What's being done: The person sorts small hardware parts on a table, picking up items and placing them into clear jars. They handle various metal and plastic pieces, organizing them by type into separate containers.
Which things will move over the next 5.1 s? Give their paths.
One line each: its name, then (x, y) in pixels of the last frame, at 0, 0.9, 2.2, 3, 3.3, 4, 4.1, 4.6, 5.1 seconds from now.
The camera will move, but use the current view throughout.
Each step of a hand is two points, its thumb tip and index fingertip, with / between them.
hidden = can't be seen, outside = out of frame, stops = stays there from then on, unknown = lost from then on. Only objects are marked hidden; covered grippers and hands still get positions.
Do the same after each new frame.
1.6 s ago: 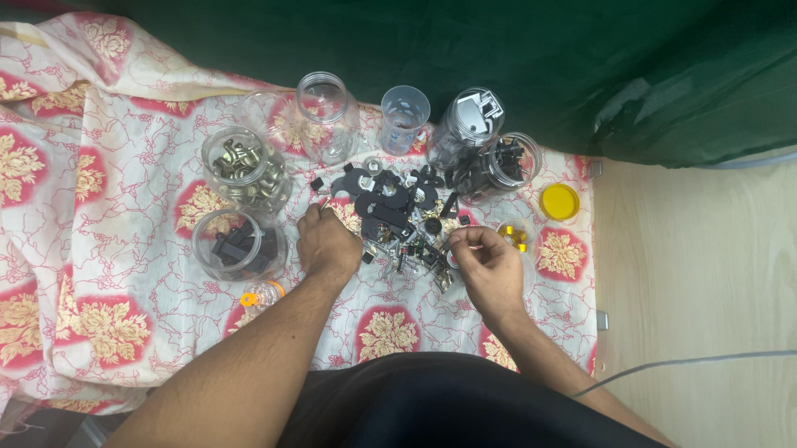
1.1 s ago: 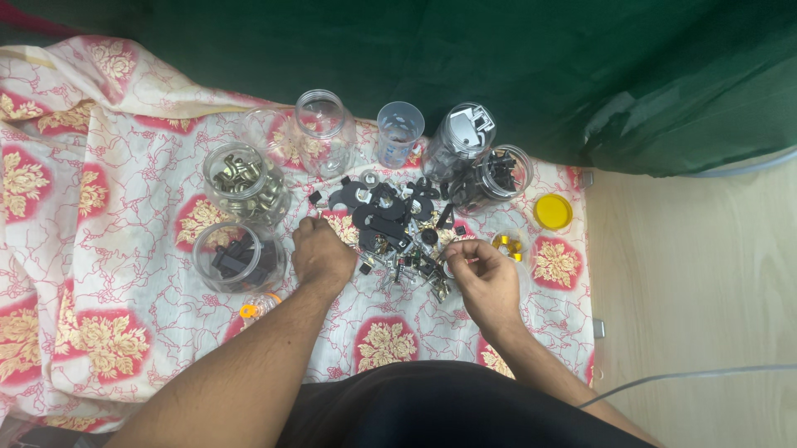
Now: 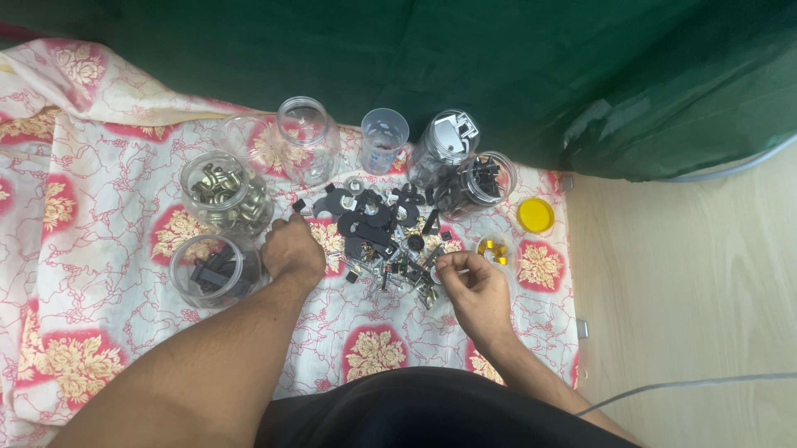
small bunch of metal screws: (436, 268) (429, 259) (416, 269) (374, 250) (380, 252) (419, 268) (433, 277) (475, 283) (524, 307)
left hand: (303, 239)/(295, 226) (397, 264)/(405, 263) (408, 271)/(411, 264) (369, 260)/(371, 248) (370, 253)/(374, 249) (409, 250)/(403, 270) (423, 258)/(417, 280) (451, 293)/(448, 322) (422, 328)/(418, 350)
right hand: (442, 267)/(439, 265) (434, 273)/(430, 249) (429, 276)/(424, 259) (387, 248)/(384, 241) (393, 254)/(390, 250) (424, 281)/(418, 261) (440, 286)/(432, 266) (493, 294)/(486, 278) (535, 309)/(530, 299)

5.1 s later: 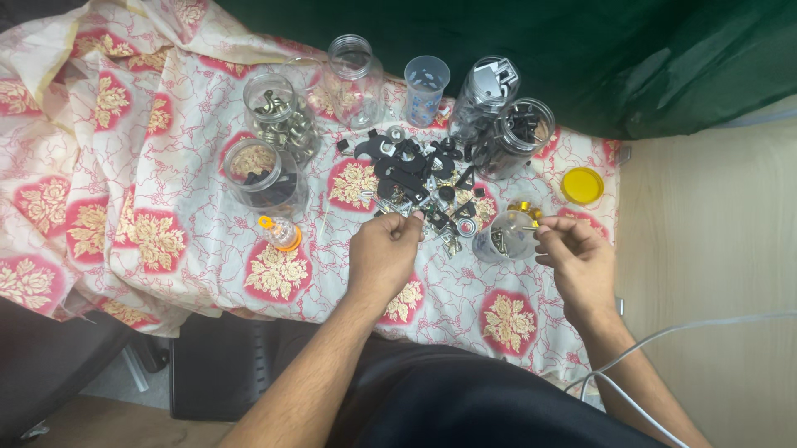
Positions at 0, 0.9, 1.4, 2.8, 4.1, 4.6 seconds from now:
small bunch of metal screws: (533, 228) (522, 232) (521, 226) (515, 203) (505, 202) (502, 204)
left hand: (419, 215)/(416, 241) (451, 240)/(457, 236) (447, 244)/(461, 231) (444, 194)/(451, 199) (498, 196)/(499, 206) (496, 195)/(496, 225)
right hand: (543, 230)/(541, 222) (528, 235)/(523, 229) (525, 229)/(521, 225) (519, 208)/(513, 202) (512, 207)/(507, 199) (509, 211)/(502, 202)

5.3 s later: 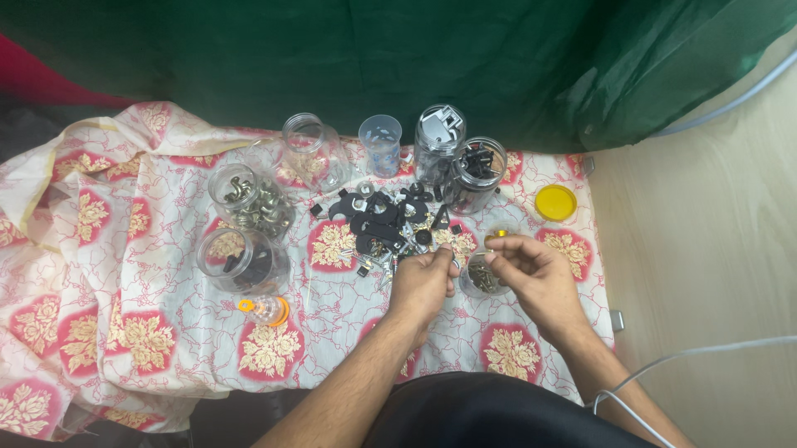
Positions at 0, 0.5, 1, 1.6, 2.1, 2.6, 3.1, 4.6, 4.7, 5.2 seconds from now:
small bunch of metal screws: (488, 251) (509, 257) (503, 257) (505, 253) stops
left hand: (448, 247)/(456, 279) (411, 269)/(420, 290) (405, 289)/(405, 287) (410, 270)/(411, 263) (412, 268)/(408, 231) (385, 282)/(367, 250) (417, 277)/(416, 240) (425, 285)/(423, 253) (427, 286)/(425, 250) (394, 267)/(408, 253)
right hand: (492, 262)/(488, 247) (516, 264)/(515, 251) (508, 262)/(505, 256) (509, 257)/(506, 252) (508, 254)/(505, 250) stops

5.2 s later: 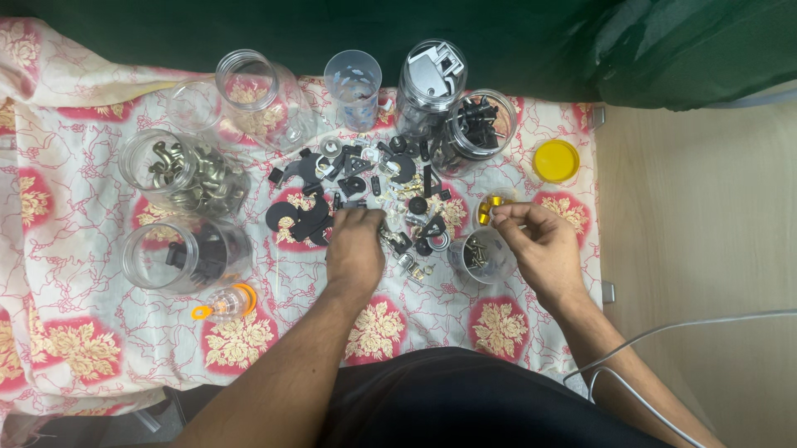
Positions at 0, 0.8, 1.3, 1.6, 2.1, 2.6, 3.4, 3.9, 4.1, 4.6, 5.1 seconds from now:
small bunch of metal screws: (493, 217) (492, 215) (492, 215) (491, 216) (490, 216) (490, 216) (489, 212) (489, 210) (491, 212) (489, 213) (459, 231)
black notched disc: (280, 215) (280, 215) (280, 215) (280, 215) (280, 215) (280, 215) (267, 214) hidden hidden hidden (314, 234)
black round plastic piece: hidden hidden hidden hidden (341, 226) (359, 230) stops
left hand: (366, 234)/(382, 216) (394, 256)/(399, 243) (386, 247)/(400, 230) (328, 248)/(325, 219) (332, 253)/(325, 222) (354, 262)/(358, 257) (320, 215)/(295, 195) (330, 219)/(321, 201) (328, 209)/(322, 204) (343, 219)/(343, 218) (443, 230)/(441, 228)
right hand: (499, 220)/(494, 215) (498, 217)/(494, 214) (498, 218)/(494, 214) (496, 218)/(492, 216) (494, 218)/(491, 215) (495, 219)/(491, 216) (494, 215)/(491, 212) (495, 214)/(491, 211) (496, 215)/(492, 210) (494, 217)/(491, 211) (474, 243)/(465, 220)

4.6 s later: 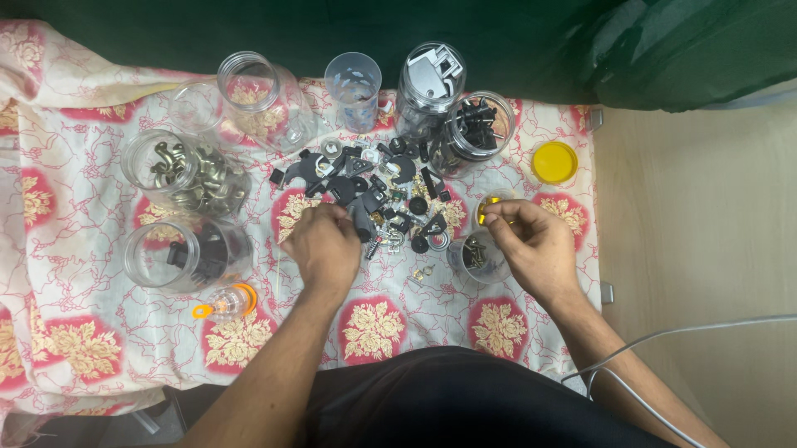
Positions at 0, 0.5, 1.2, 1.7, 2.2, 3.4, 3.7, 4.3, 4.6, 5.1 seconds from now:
small bunch of metal screws: (487, 215) (457, 233) (469, 247) (508, 231) (509, 231) (490, 227) stops
left hand: (344, 221)/(343, 221) (441, 231)/(439, 230) (471, 257)/(464, 252) (454, 246)/(450, 244) (428, 240)/(433, 235) (371, 256)/(350, 218) (387, 249)/(389, 206) (385, 250)/(365, 211) (378, 237)/(378, 221) (373, 238)/(369, 231)
right hand: (492, 220)/(489, 213) (472, 245)/(463, 222) (475, 252)/(470, 240) (516, 230)/(516, 226) (515, 232)/(516, 230) (496, 232)/(495, 229) stops

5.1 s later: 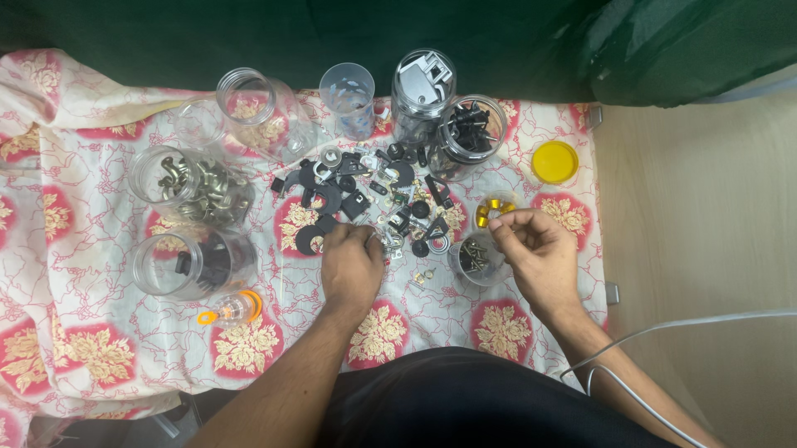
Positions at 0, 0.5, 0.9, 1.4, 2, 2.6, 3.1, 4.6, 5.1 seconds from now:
clear plastic cup of screws: (478, 258) (478, 256) (486, 255) (491, 261) (480, 266) (476, 268) (541, 186) (523, 150) (523, 150)
left hand: (374, 239)/(371, 233) (388, 255)/(390, 249) (388, 266)/(391, 257) (388, 275)/(391, 267) (397, 279)/(400, 271) (392, 291)/(394, 279) (394, 283)/(395, 272) (366, 147)/(363, 119) (360, 149)/(369, 123)
right hand: (496, 226)/(496, 224) (456, 284)/(489, 218) (464, 276)/(504, 222) (468, 279)/(508, 227) (458, 291)/(490, 228) (459, 295)/(480, 234) (515, 199)/(569, 152) (437, 213)/(436, 192) (438, 218)/(439, 195)

